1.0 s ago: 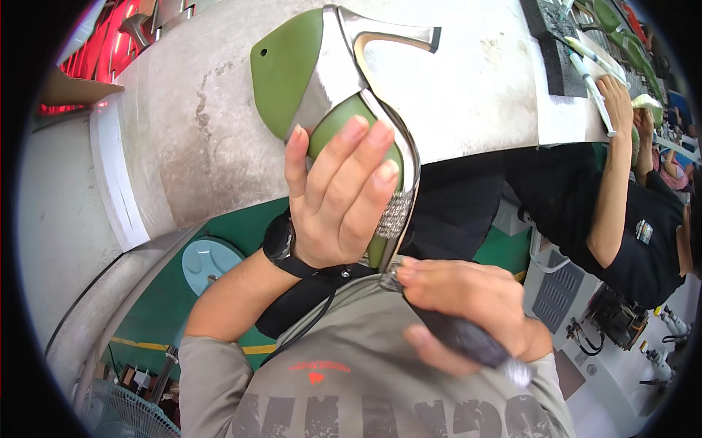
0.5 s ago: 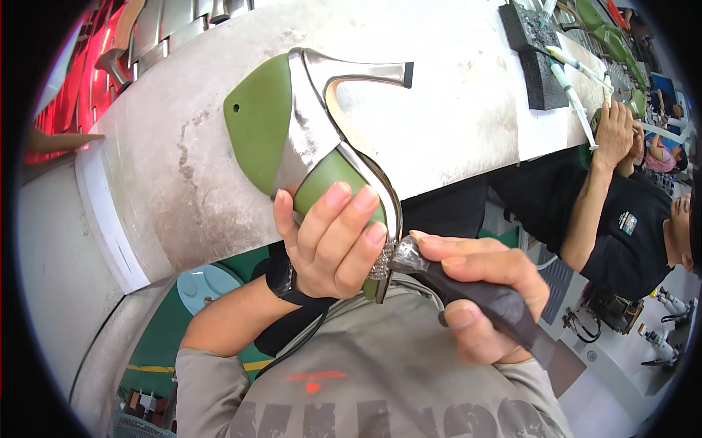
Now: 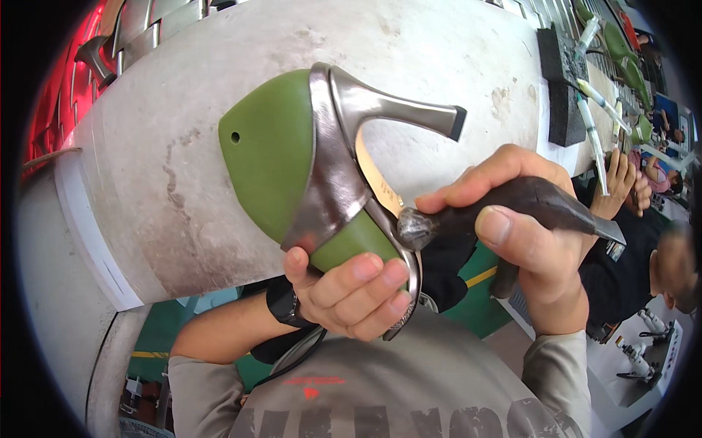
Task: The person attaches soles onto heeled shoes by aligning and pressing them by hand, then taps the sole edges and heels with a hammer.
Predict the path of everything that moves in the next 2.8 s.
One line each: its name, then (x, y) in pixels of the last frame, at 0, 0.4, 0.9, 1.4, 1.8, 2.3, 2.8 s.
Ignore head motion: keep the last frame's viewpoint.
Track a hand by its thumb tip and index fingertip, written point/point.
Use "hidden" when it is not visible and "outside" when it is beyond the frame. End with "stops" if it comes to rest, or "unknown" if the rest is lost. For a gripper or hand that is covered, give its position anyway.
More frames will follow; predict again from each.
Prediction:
silver high-heeled shoe on green last: (335, 203) (349, 198) (344, 198) (335, 190) (334, 201) (335, 203) (315, 303)
dark metal cobbler's hammer: (516, 208) (505, 171) (516, 172) (535, 175) (504, 333) (516, 308) (522, 200)
left hand: (396, 276)/(402, 286) (404, 284)/(411, 292) (397, 271)/(406, 278) (393, 246)/(392, 258) (394, 255)/(386, 256) (392, 250)/(394, 251) (88, 353)/(97, 268)
right hand: (490, 214)/(460, 188) (455, 207)/(437, 177) (442, 157)/(422, 134) (444, 179)/(421, 168) (464, 319)/(462, 281) (463, 281)/(476, 245) (520, 217)/(386, 198)

